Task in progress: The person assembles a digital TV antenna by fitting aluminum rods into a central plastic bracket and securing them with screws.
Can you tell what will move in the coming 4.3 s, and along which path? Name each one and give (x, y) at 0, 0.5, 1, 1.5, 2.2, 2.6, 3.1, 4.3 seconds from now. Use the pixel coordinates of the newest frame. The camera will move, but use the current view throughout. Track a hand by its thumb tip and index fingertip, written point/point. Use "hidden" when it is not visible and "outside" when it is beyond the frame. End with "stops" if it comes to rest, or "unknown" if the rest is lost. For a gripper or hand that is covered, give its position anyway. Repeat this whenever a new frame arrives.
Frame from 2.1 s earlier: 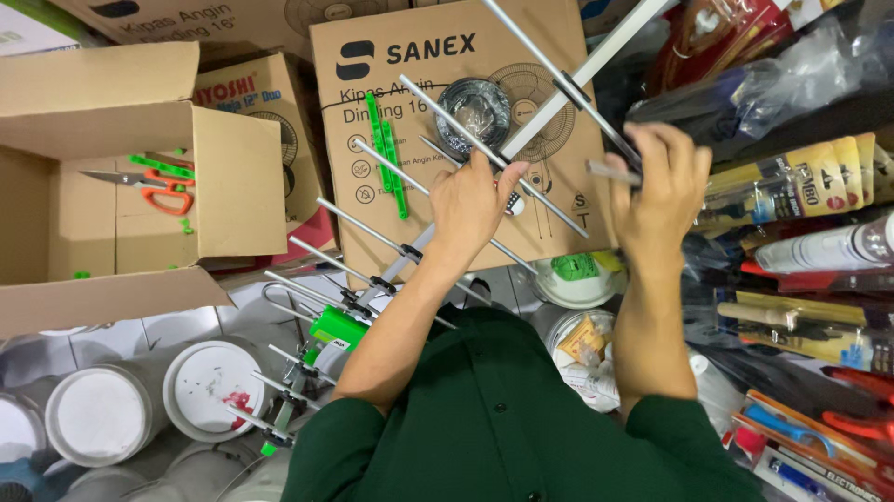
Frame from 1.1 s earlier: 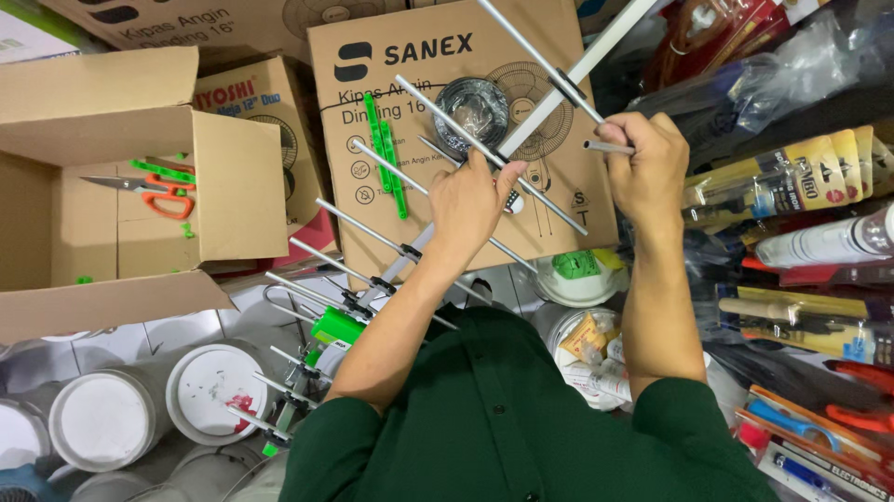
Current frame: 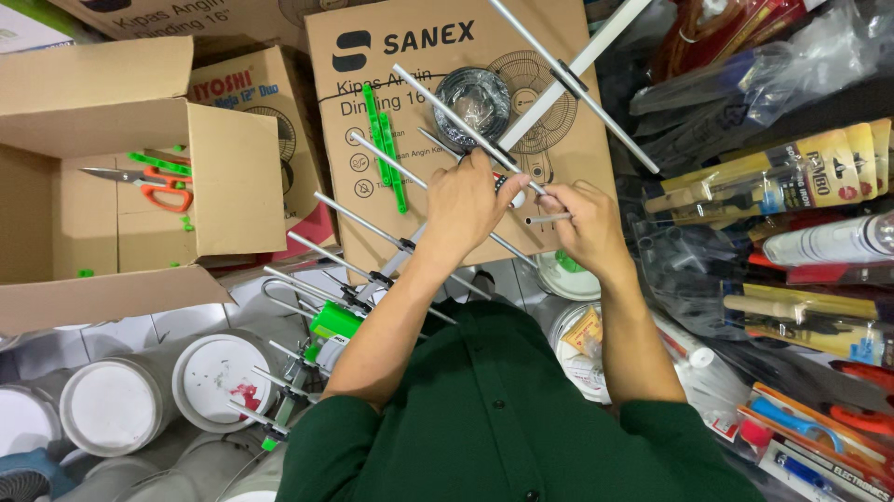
aluminum TV antenna with green fittings: (407, 245) (410, 246) (411, 245) (411, 247) (408, 250) (379, 263) (314, 298) (329, 333)
short aluminum tube: (550, 218) (561, 209) (608, 153) (623, 142) (584, 126) (523, 236) (458, 302) (531, 232)
left hand: (528, 179)/(485, 171) (530, 186)/(487, 168) (538, 186)/(488, 168) (537, 187)/(487, 165) (517, 207)/(467, 184) (477, 253)/(432, 216) (407, 255)/(387, 197) (517, 189)/(536, 143)
right hand: (549, 203)/(543, 194) (553, 199)/(553, 182) (610, 136)/(618, 129) (615, 134)/(609, 117) (554, 118)/(556, 51) (483, 199)/(477, 150) (444, 263)/(430, 230) (555, 265)/(555, 244)

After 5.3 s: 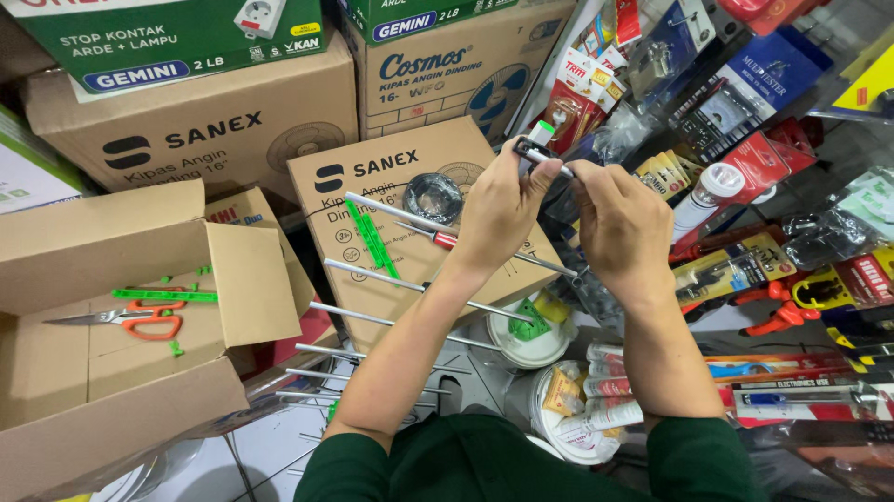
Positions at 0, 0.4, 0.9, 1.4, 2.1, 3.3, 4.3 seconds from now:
short aluminum tube: (550, 163) (557, 163) (552, 164) (552, 167) (544, 165) (548, 171) (560, 183)

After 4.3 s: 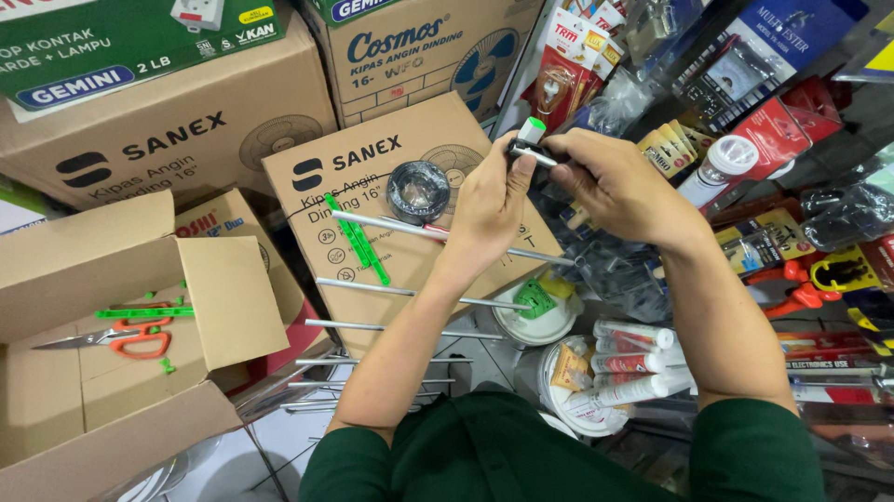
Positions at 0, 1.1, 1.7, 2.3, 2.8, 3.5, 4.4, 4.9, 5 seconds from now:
aluminum TV antenna with green fittings: (398, 329) (404, 327) (414, 328) (413, 326) (414, 326) (412, 328) (437, 300) (420, 326) (421, 328)
short aluminum tube: (545, 160) (529, 158) (528, 158) (521, 157) (512, 153) (507, 154) (531, 157) (532, 147) (530, 149)
left hand: (529, 155)/(524, 133) (535, 160)/(530, 151) (538, 162)/(532, 158) (531, 157)/(526, 154) (521, 154)/(519, 155) (520, 155)/(518, 158) (465, 313)/(442, 291) (427, 343)/(402, 326) (426, 339)/(405, 328)
right hand: (555, 174)/(544, 149) (555, 166)/(554, 169) (572, 172)/(569, 185) (597, 180)/(589, 164) (565, 184)/(565, 157) (551, 176)/(548, 161) (480, 250)/(489, 238) (478, 241)/(487, 229) (476, 242)/(484, 230)

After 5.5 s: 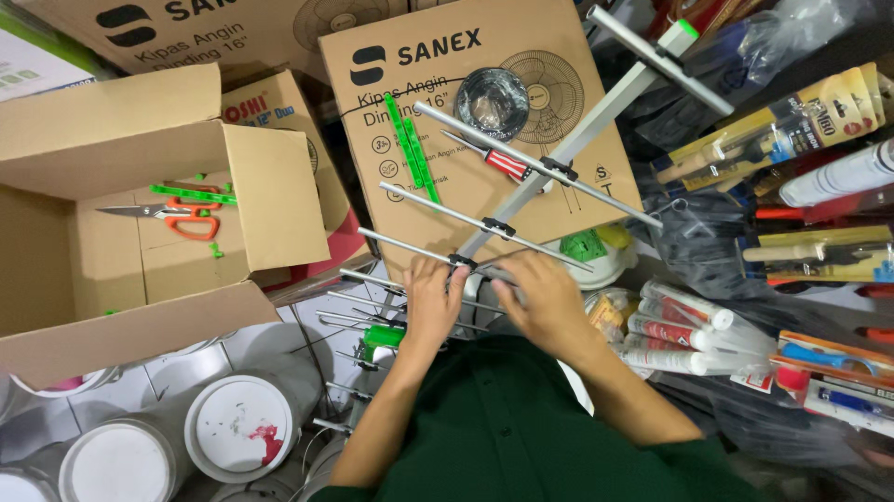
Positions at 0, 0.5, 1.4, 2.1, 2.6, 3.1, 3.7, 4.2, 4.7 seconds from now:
aluminum TV antenna with green fittings: (461, 262) (465, 283) (483, 259) (475, 264) (463, 291) (464, 292) (463, 295) (447, 306) (436, 320)
short aluminum tube: (659, 60) (740, 75) (814, 31) (822, 50) (827, 61) hidden hidden hidden hidden
left hand: (467, 270)/(459, 268) (466, 294)/(457, 280) (488, 271)/(475, 270) (478, 271)/(465, 274) (462, 312)/(447, 288) (447, 320)/(431, 300) (440, 325)/(426, 311) (426, 337)/(411, 325) (416, 352)/(401, 350)
right hand: (498, 284)/(503, 264) (474, 306)/(473, 284) (494, 281)/(493, 257) (462, 328)/(463, 303) (473, 309)/(476, 308) (477, 307)/(483, 312) (472, 311)/(477, 311) (458, 321)/(464, 322) (452, 334)/(455, 330)

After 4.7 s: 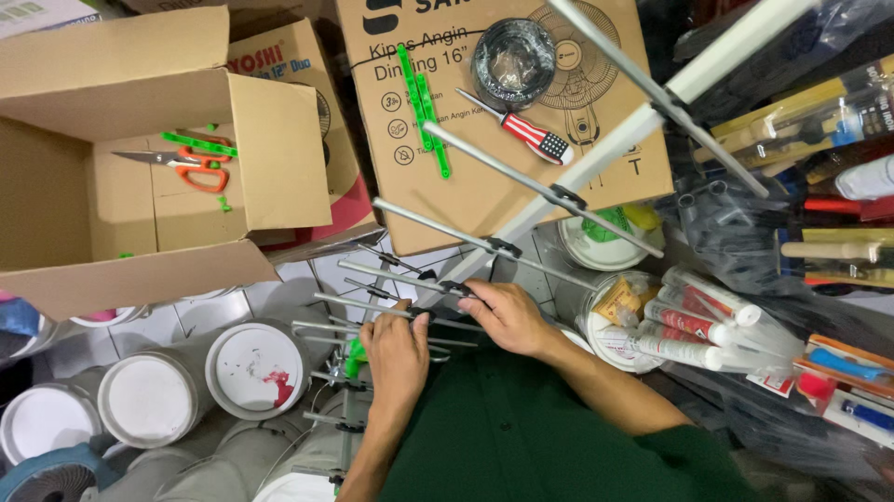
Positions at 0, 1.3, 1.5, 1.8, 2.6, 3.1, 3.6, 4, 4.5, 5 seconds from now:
aluminum TV antenna with green fittings: (447, 286) (479, 273) (484, 280) (489, 286) (445, 260) (384, 142) (387, 93) (396, 92) (404, 58) (391, 50)
short aluminum tube: hidden hidden hidden (850, 105) (882, 15) outside outside outside outside outside
left hand: (424, 317)/(409, 313) (482, 316)/(453, 292) (516, 316)/(469, 287) (527, 325)/(470, 298) (513, 323)/(434, 291) (440, 222)/(346, 167) (454, 143)/(363, 84) (463, 148)/(367, 85) (464, 90)/(350, 37) (510, 77)/(446, 21)
right hand: (461, 302)/(465, 298) (522, 272)/(513, 275) (535, 266)/(526, 270) (551, 278)/(543, 277) (535, 252)/(524, 259) (470, 157)/(451, 167) (465, 91)/(453, 92) (468, 89)/(458, 82) (467, 44)/(456, 59) (494, 27)/(473, 33)

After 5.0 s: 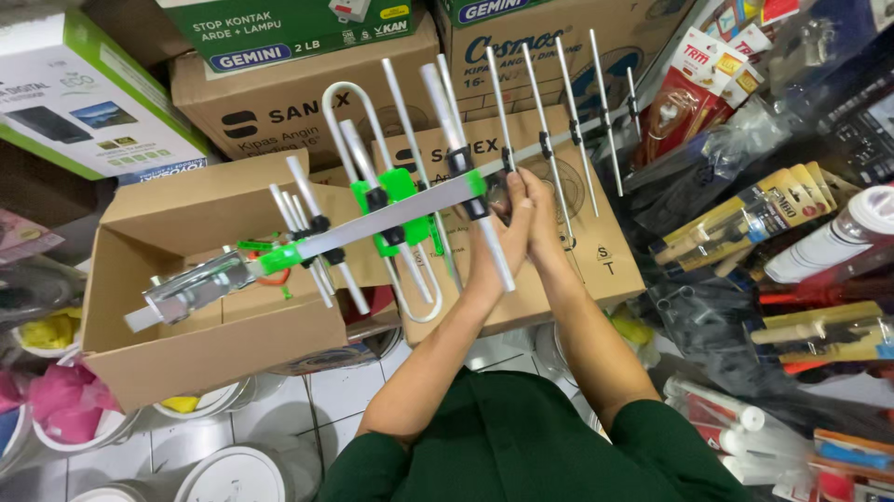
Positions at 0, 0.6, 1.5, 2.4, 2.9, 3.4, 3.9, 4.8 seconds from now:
aluminum TV antenna with green fittings: (444, 188) (437, 183) (401, 181) (401, 181) (402, 152) (426, 157) (472, 191) (541, 305)
short aluminum tube: (633, 105) (621, 118) (592, 133) (592, 133) (580, 114) hidden hidden (636, 214)
left hand: (528, 198)/(484, 169) (501, 259)/(477, 220) (388, 292)/(378, 267) (259, 305)/(252, 288) (249, 306)/(246, 285) (258, 297)/(240, 250) (263, 304)/(283, 279) (300, 301)/(304, 268)
right hand: (512, 174)/(498, 178) (505, 176)/(497, 184) (394, 258)/(391, 233) (247, 271)/(236, 245) (273, 202)/(275, 191) (289, 203)/(286, 199) (324, 239)/(327, 234) (412, 386)/(423, 355)

